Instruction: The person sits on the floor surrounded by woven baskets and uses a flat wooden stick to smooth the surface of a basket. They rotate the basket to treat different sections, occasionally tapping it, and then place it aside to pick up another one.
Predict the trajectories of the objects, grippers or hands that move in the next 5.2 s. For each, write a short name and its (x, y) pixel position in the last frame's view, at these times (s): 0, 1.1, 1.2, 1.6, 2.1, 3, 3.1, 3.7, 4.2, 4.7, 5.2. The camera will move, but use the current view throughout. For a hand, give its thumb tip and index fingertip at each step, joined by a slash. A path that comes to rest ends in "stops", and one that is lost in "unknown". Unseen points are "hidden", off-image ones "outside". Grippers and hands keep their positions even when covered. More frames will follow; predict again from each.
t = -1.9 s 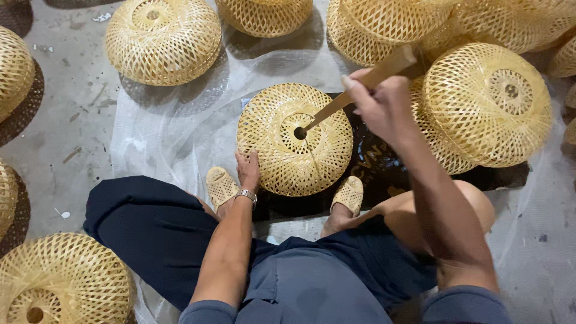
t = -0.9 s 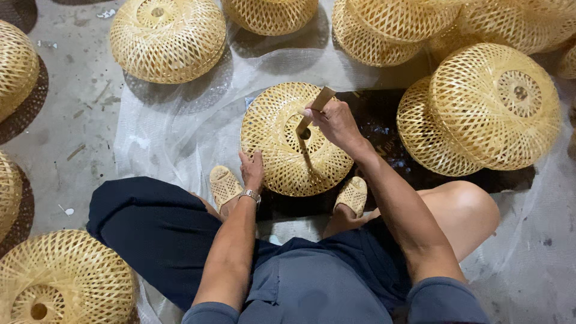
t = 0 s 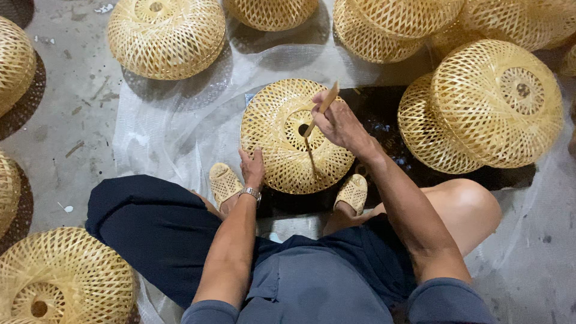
round woven bamboo basket: (297, 137) (297, 137) (297, 137) (297, 137) (297, 137) (314, 145) (313, 145) (309, 135) (311, 118) (321, 124) (322, 129)
flat wooden stick: (322, 109) (321, 110) (323, 107) (429, 88) (393, 154) (389, 182) stops
left hand: (259, 150)/(238, 149) (260, 150)/(239, 150) (261, 149)/(240, 149) (263, 150)/(241, 150) (268, 146)/(238, 146) (275, 131)/(246, 129) (271, 131)/(253, 134) (264, 124)/(264, 125) (285, 114)/(271, 94) (292, 112)/(299, 100) (286, 117)/(297, 109)
right hand: (316, 115)/(317, 105) (315, 111)/(319, 112) (312, 109)/(321, 111) (443, 90)/(434, 80) (453, 205)/(451, 206) (450, 138)/(451, 128) (419, 137)/(421, 121) (358, 133)/(365, 134) (354, 132)/(342, 137) (374, 117)/(352, 118) (364, 116)/(344, 123)

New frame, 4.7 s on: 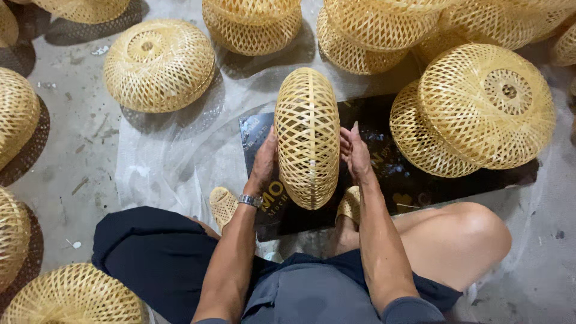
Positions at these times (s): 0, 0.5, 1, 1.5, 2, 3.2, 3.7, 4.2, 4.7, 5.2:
round woven bamboo basket: (307, 139) (310, 143) (311, 135) (310, 145) (307, 144) (303, 154) (300, 152) (304, 150) stops
left hand: (273, 133)/(281, 120) (270, 137)/(281, 127) (275, 134)/(279, 127) (275, 137)/(271, 125) (271, 140)/(283, 154) (264, 138)/(271, 148) (263, 139)/(281, 142) (269, 138)/(283, 144) (271, 143)/(268, 132) (272, 140)/(287, 142)
right hand: (357, 128)/(338, 129) (348, 127)/(330, 135) (350, 129)/(333, 128) (359, 128)/(330, 127) (359, 129)/(335, 131) (349, 133)/(331, 132) (350, 132)/(333, 133) (346, 134)/(330, 132) stops

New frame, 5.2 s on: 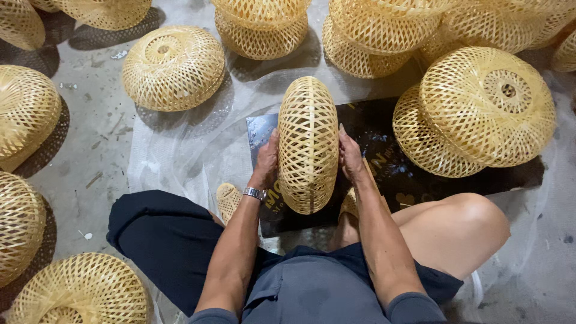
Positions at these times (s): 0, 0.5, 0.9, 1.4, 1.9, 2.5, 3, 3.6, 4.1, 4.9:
left hand: (274, 134)/(289, 138) (276, 135)/(288, 135) (273, 135)/(283, 131) (272, 136)/(278, 121) (268, 130)/(273, 120) (271, 129)/(264, 115) (277, 131)/(263, 113) (290, 148)/(273, 128) (303, 155)/(265, 136) (305, 158)/(269, 139)
right hand: (342, 131)/(334, 130) (345, 133)/(337, 129) (345, 132)/(332, 131) (344, 129)/(327, 124) (347, 126)/(329, 121) (342, 127)/(335, 118) (339, 128)/(330, 114) (309, 157)/(324, 141) (315, 154)/(333, 145) (314, 154)/(333, 146)

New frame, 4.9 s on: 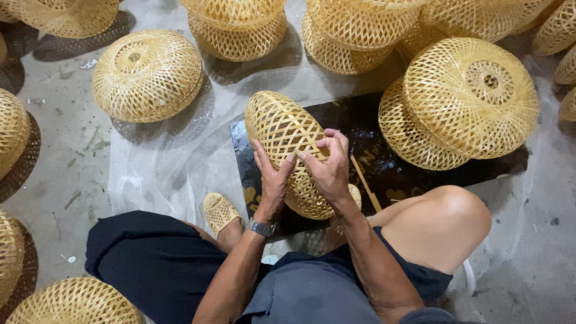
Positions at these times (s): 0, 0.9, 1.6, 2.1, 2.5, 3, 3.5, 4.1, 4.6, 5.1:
left hand: (293, 158)/(255, 141) (305, 169)/(264, 145) (305, 168)/(266, 144) (281, 156)/(255, 134) (269, 143)/(262, 130) (296, 171)/(277, 137) (284, 183)/(281, 147) (288, 188)/(285, 152) stops
right hand: (301, 154)/(320, 144) (304, 150)/(327, 142) (304, 149)/(324, 143) (320, 140)/(324, 134) (311, 146)/(315, 132) (322, 148)/(320, 129) (313, 163)/(308, 149) (314, 173)/(301, 155) stops

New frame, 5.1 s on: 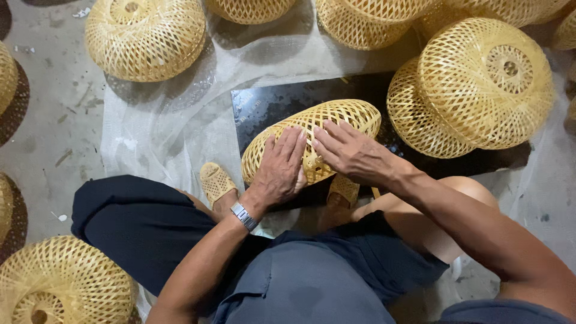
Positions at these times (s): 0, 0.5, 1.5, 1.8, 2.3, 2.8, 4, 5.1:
round woven bamboo basket: (311, 144) (316, 138) (297, 123) (295, 122) (302, 124) (301, 124) (289, 121) (289, 120)
left hand: (299, 170)/(300, 133) (298, 155)/(278, 120) (274, 128)/(253, 109) (283, 133)/(263, 114) (304, 146)/(280, 122) (304, 146)/(277, 124) (260, 114)/(242, 101) (271, 124)/(244, 112)
right hand: (328, 156)/(316, 136) (347, 129)/(353, 101) (324, 121)/(334, 99) (318, 147)/(329, 134) (322, 148)/(346, 132) (321, 146)/(345, 133) (319, 144)/(325, 126) (305, 144)/(318, 132)

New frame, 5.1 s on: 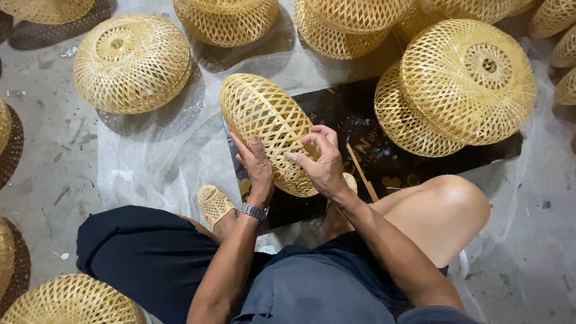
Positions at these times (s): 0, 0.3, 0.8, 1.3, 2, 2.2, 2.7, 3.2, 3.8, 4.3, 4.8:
round woven bamboo basket: (273, 134) (273, 128) (273, 136) (262, 135) (265, 136) (266, 137) (260, 135) (264, 138) (263, 141) (272, 145) (271, 146)
left hand: (256, 140)/(230, 131) (237, 130)/(223, 124) (237, 129)/(240, 114) (224, 129)/(235, 118) (239, 137)/(223, 123) (243, 132)/(225, 117) (248, 128)/(220, 112) (253, 134)/(223, 117) (254, 133)/(222, 113) (265, 141)/(228, 118) (263, 137)/(236, 117)
right hand: (290, 156)/(302, 143) (294, 158)/(307, 124) (294, 161)/(302, 138) (276, 176)/(281, 148) (279, 170)/(286, 152) (278, 169)/(285, 151) (277, 172)/(280, 150) (277, 167)/(284, 147) (274, 169)/(276, 146) (282, 151)/(290, 134) (282, 158)/(283, 138)

